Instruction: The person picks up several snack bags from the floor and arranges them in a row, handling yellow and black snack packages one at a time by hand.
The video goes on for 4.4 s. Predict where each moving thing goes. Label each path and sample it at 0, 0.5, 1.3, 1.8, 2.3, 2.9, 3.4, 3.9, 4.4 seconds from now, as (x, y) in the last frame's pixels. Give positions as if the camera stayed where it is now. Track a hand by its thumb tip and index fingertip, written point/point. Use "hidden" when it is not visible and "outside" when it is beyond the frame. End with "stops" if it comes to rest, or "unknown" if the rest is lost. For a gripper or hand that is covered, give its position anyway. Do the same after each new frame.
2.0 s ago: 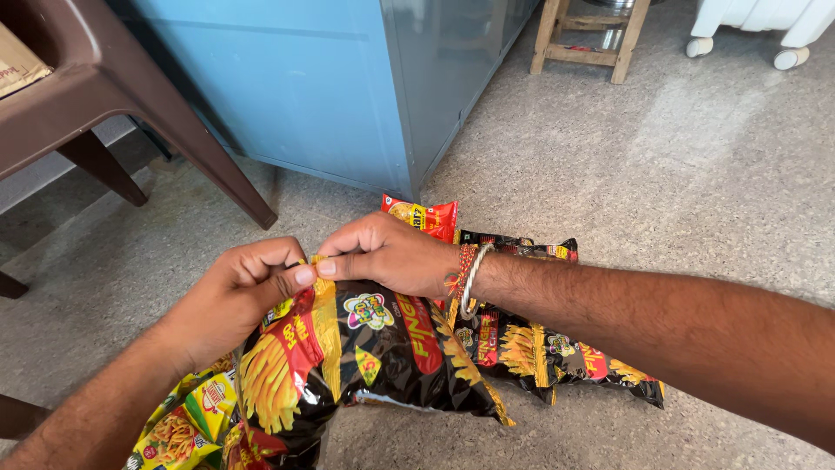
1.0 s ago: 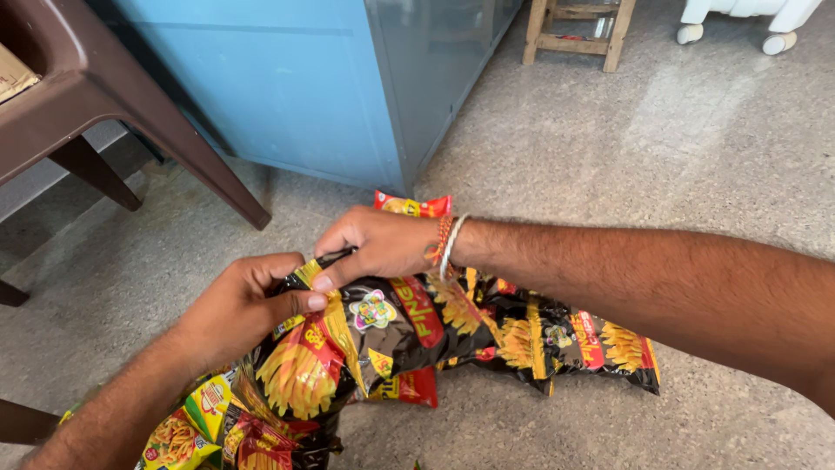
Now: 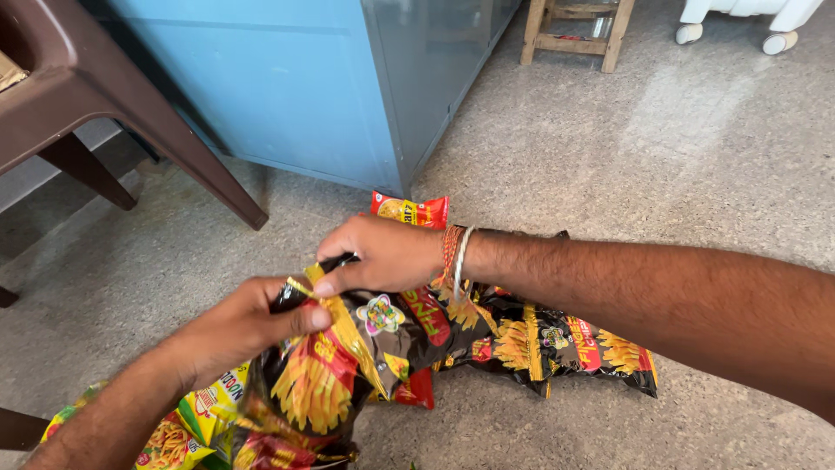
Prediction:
black Finger Chips packet: (415, 321) (423, 336) (407, 337) (408, 336) (412, 339) (416, 350) stops
strip of black Finger Chips packets: (307, 392) (297, 401) (290, 396) (289, 393) (294, 405) (284, 408) (283, 408) (287, 404) (280, 398)
left hand: (328, 315)/(335, 320) (344, 352)/(349, 345) (333, 338)/(343, 322) (332, 334)/(328, 329) (340, 364)/(333, 363) (344, 368)/(339, 357) (345, 365)/(328, 342) (345, 363)/(339, 349) (345, 348)/(343, 345)
right hand: (320, 295)/(338, 285) (354, 355)/(360, 332) (341, 331)/(342, 323) (338, 327)/(338, 321) (347, 336)/(367, 321) (351, 359)/(371, 325) (355, 358)/(370, 326) (354, 356)/(361, 336) (349, 344)/(361, 335)

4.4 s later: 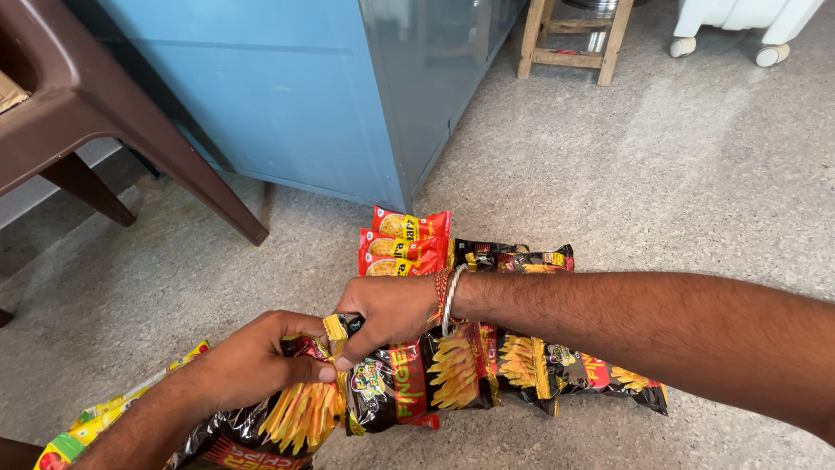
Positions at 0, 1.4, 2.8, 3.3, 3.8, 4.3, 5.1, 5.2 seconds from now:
left hand: (340, 372)/(339, 369) (333, 363)/(324, 357) (327, 363)/(316, 359) (329, 363)/(323, 354) (329, 362)/(314, 358) (334, 361)/(327, 343) (347, 376)/(336, 360) (341, 371)/(334, 358)

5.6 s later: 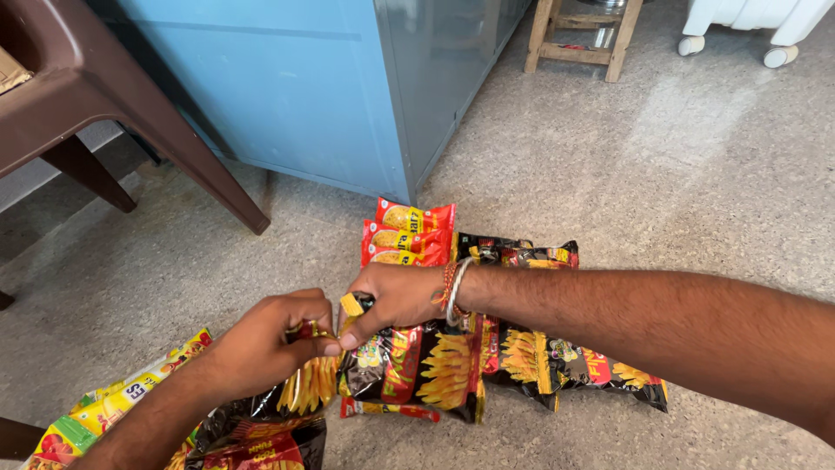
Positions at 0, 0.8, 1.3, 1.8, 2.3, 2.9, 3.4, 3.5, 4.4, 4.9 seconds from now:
black Finger Chips packet: (408, 363) (416, 360) (414, 353) (409, 358) (413, 362) (412, 357) (415, 342) (415, 342) (418, 341) (471, 320)
left hand: (338, 347)/(323, 339) (329, 362)/(336, 341) (334, 361)/(331, 338) (325, 353)/(334, 338) (334, 367)/(336, 348) (324, 349)/(334, 336) (331, 345)/(327, 344) (330, 344)/(333, 339) (315, 337)/(307, 345) (310, 339)/(300, 348)
right hand: (346, 348)/(353, 342) (355, 359)/(360, 346) (359, 358)/(373, 339) (353, 346)/(350, 342) (357, 353)/(357, 348) (356, 341)/(344, 340) (363, 340)/(350, 336) (363, 339)/(348, 335) (373, 333)/(363, 328) (423, 324)/(422, 301)

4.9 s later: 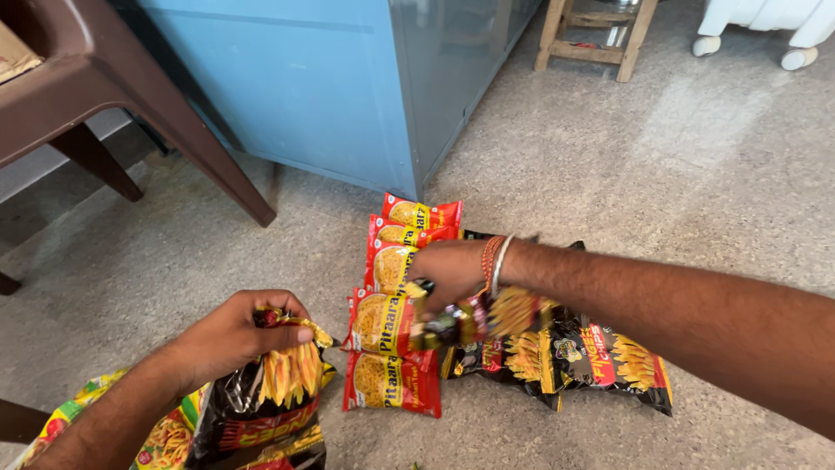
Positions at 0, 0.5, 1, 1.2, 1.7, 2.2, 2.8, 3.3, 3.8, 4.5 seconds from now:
black Finger Chips packet: (478, 316) (517, 330) stops
strip of black Finger Chips packets: (265, 405) (294, 388) (308, 363) (322, 349) (297, 333) (251, 325) (295, 355) (318, 366) (307, 367) (339, 367)
left hand: (316, 332)/(305, 341) (326, 315)/(318, 302) (314, 301)/(317, 300) (308, 343)/(308, 336) (262, 311)/(273, 335) (264, 259)/(276, 290) (282, 284)/(293, 300) (295, 278)/(302, 315) (271, 284)/(282, 308) (322, 318)/(311, 327)
right hand: (427, 321)/(427, 297) (341, 340)/(347, 306) (350, 273)/(362, 282) (371, 239)/(377, 255) (404, 249)/(401, 261) (380, 233)/(356, 211) (296, 278)/(295, 281) (299, 280)/(305, 299) (288, 283)/(287, 296) (328, 313)/(339, 309)

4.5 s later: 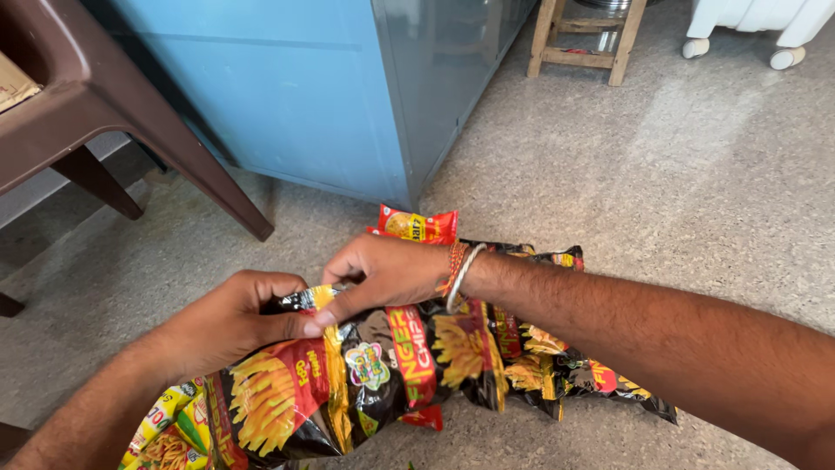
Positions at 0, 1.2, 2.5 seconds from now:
left hand: (322, 328)/(312, 337) (314, 328)/(287, 336) (319, 351)/(320, 339)

